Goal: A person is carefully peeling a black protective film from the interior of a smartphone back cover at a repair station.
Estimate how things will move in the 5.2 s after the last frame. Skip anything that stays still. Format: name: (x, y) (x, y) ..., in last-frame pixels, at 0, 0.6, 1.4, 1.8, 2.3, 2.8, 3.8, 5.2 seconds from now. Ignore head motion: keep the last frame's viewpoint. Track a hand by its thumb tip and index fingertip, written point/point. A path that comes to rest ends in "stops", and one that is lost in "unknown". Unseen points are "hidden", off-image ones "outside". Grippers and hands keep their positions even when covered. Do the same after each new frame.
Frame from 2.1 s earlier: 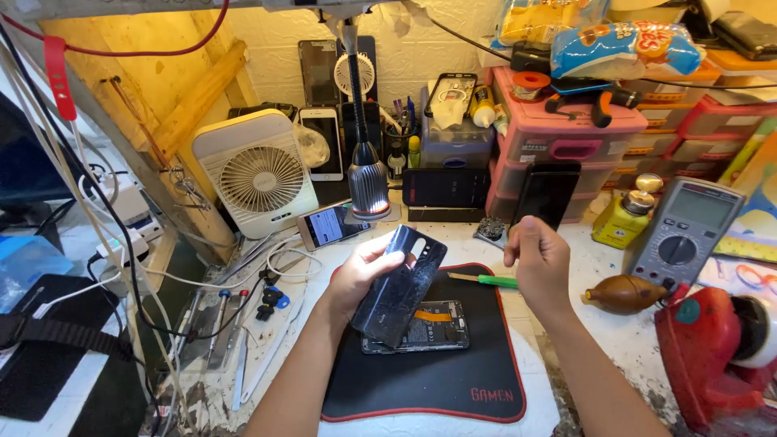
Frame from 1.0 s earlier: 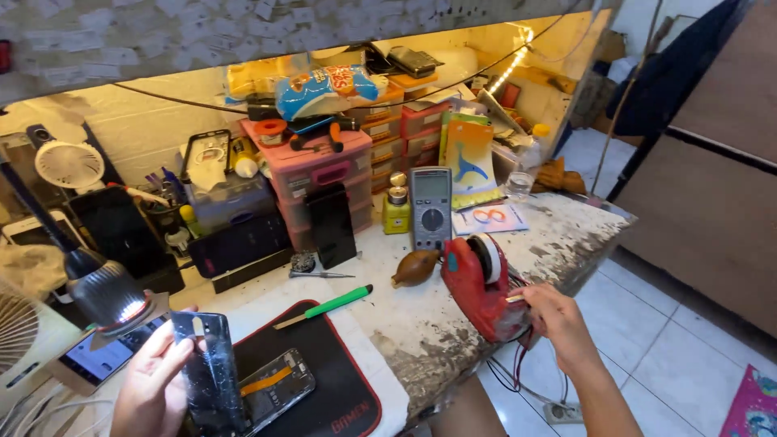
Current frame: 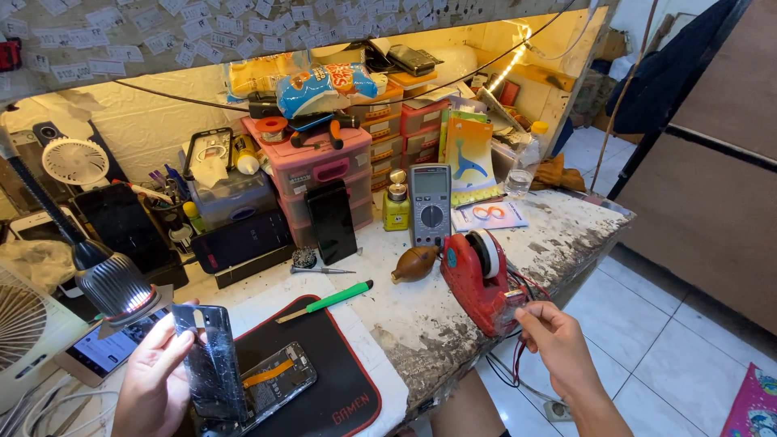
dark phone back cover: (212, 364) (214, 366) (214, 379) (231, 379) (234, 380) (234, 379) (272, 324) (287, 333)
piece of clear tape: (517, 306) (536, 312) (235, 314) (240, 321) (240, 325) (239, 331) hidden hidden
left hand: (189, 334)/(195, 302) (194, 335)/(207, 306) (213, 330)/(221, 316) (228, 335)/(233, 326) (227, 332)/(232, 334) (224, 330)/(232, 333) (128, 338)/(143, 338) (162, 335)/(168, 371)
right hand: (520, 311)/(519, 323) (554, 317)/(538, 319) (244, 307)/(242, 316) (250, 322)/(247, 327) (249, 328)/(247, 337) (251, 328)/(248, 338) (280, 282)/(286, 244) (281, 291)/(280, 265)

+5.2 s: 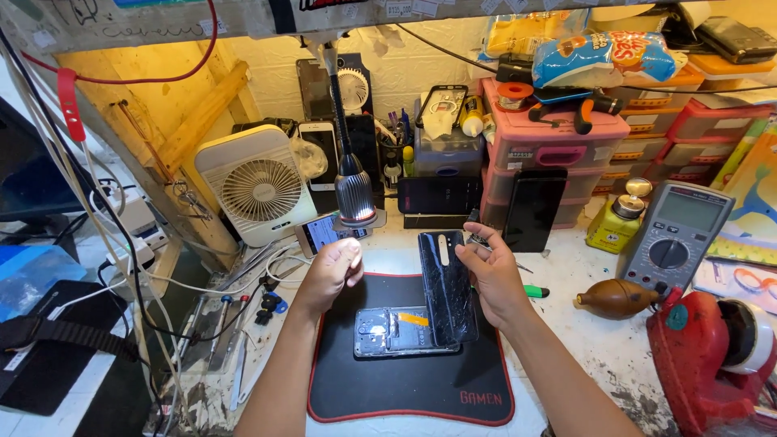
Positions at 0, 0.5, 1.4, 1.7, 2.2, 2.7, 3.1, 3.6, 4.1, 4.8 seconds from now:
dark phone back cover: (447, 289) (446, 285) (398, 271) (386, 261) (394, 264) (406, 261) (410, 268) (391, 284) (378, 285) (385, 287)
left hand: (360, 241)/(354, 270) (416, 385)/(391, 397) (410, 247)/(404, 243) (397, 234)/(396, 238) (405, 242)/(399, 238) (408, 247)/(403, 226) (417, 249)/(414, 226) (409, 261)/(407, 243) (395, 262)/(400, 247) (398, 261)/(392, 228)
right hand: (458, 250)/(465, 226) (458, 243)/(461, 223) (421, 243)/(447, 210) (438, 232)/(454, 204) (438, 233)/(432, 225) (446, 230)/(437, 226) (437, 233)/(434, 224) (426, 250)/(433, 225) (424, 260)/(417, 263) (422, 265)/(419, 260)

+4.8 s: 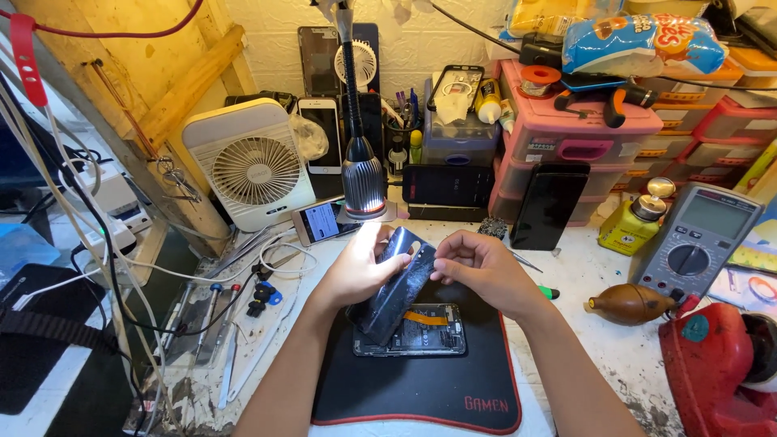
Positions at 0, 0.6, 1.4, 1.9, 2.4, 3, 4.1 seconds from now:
left hand: (409, 259)/(402, 222) (421, 249)/(421, 249) (412, 235)/(413, 243) (414, 232)/(414, 243) (416, 235)/(415, 245) (415, 235)/(413, 242) (414, 233)/(415, 238)
right hand: (436, 265)/(433, 260) (433, 274)/(422, 257) (433, 258)/(438, 223) (428, 260)/(431, 234) stops

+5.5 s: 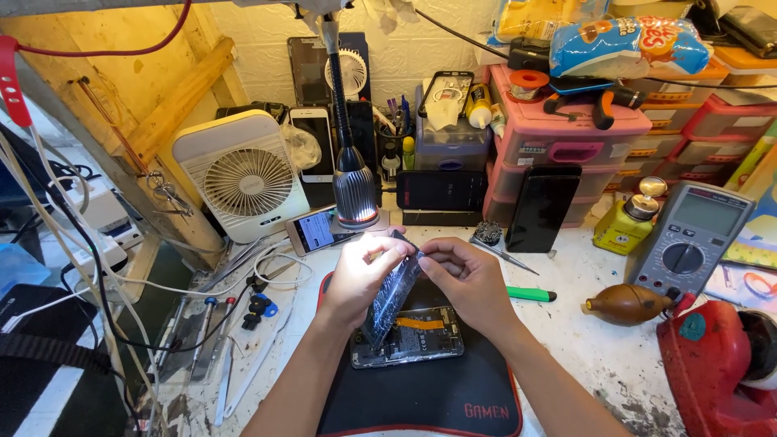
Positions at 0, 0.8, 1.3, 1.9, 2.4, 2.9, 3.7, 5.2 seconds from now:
dark phone back cover: (390, 293) (396, 291) (402, 297) (406, 310) (406, 294) (394, 287) (395, 287) (422, 295)
left hand: (408, 244)/(414, 247) (407, 243)/(407, 222) (413, 252)/(418, 248) (419, 259)/(422, 262) (410, 245)/(413, 253) (396, 239)/(402, 248) (395, 241)/(397, 230) (422, 257)/(418, 247)
right hand: (424, 264)/(422, 245) (436, 253)/(434, 231) (437, 244)/(432, 258) (431, 247)/(437, 272) (478, 84)/(483, 99) (535, 59)/(527, 62) (460, 192)/(444, 196) (472, 239)/(448, 237)

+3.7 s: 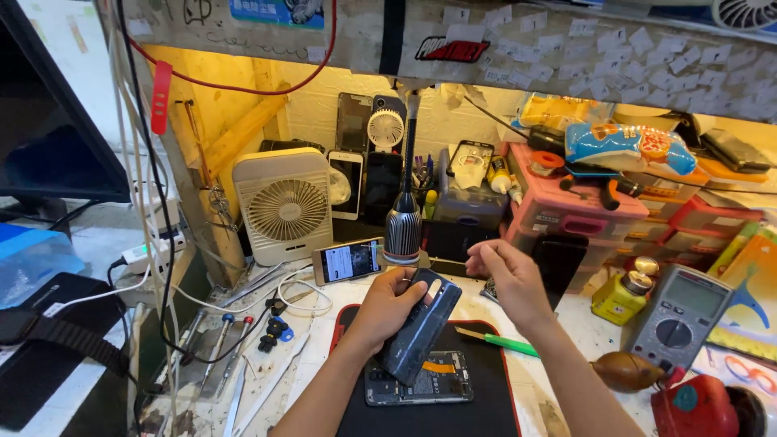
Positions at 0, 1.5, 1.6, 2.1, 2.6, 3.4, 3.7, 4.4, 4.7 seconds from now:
dark phone back cover: (418, 327) (444, 338) (446, 336) (445, 340) (446, 344) (441, 351) (441, 352) (465, 336) (456, 350)
left hand: (424, 283)/(423, 274) (447, 301)/(443, 292) (445, 299)/(444, 287) (443, 300)/(444, 287) (446, 301)/(443, 292) (442, 307)/(446, 298) (445, 305)/(451, 295) (453, 312)/(464, 304) (456, 319)/(470, 313)
right hand: (487, 247)/(470, 248) (491, 291)/(468, 287) (492, 293)/(477, 282) (469, 305)/(461, 283) (485, 295)/(466, 290) (467, 303)/(459, 307) (467, 301)/(461, 306) (496, 286)/(486, 285) (484, 294)/(473, 300)

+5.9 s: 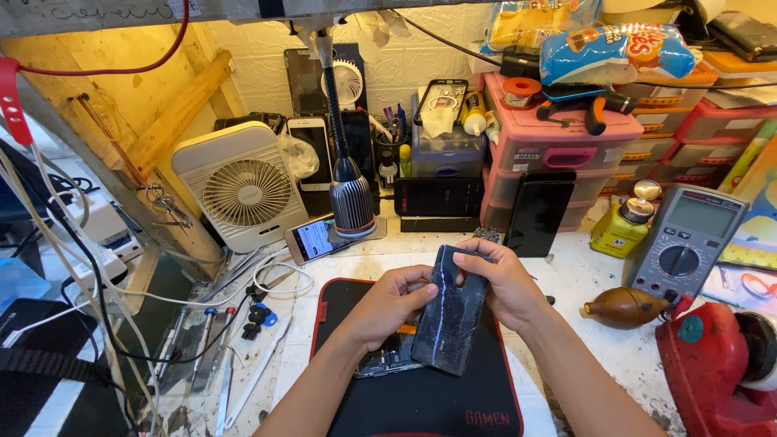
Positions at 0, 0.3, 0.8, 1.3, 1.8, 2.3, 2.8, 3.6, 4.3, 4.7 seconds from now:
dark phone back cover: (450, 310) (449, 308) (422, 280) (416, 278) (418, 278) (426, 279) (420, 250) (424, 262) (416, 262) (404, 246)
piece of clear tape: hidden hidden hidden (768, 403) outside outside (440, 246) (426, 259) (437, 249) (456, 228)
left hand: (438, 287)/(455, 282) (435, 285)/(450, 281) (406, 257)/(416, 252) (399, 256)/(404, 248) (402, 255)/(409, 249) (407, 258)/(413, 253) (399, 248)/(394, 231) (407, 257)/(409, 233) (398, 250)/(399, 233) (377, 239)/(370, 225)
right hand: (454, 258)/(453, 255) (454, 259)/(453, 238) outside (771, 403)/(753, 413) outside outside (444, 250)/(440, 255) (427, 260)/(422, 262) (440, 246)/(433, 250) (454, 239)/(452, 237)

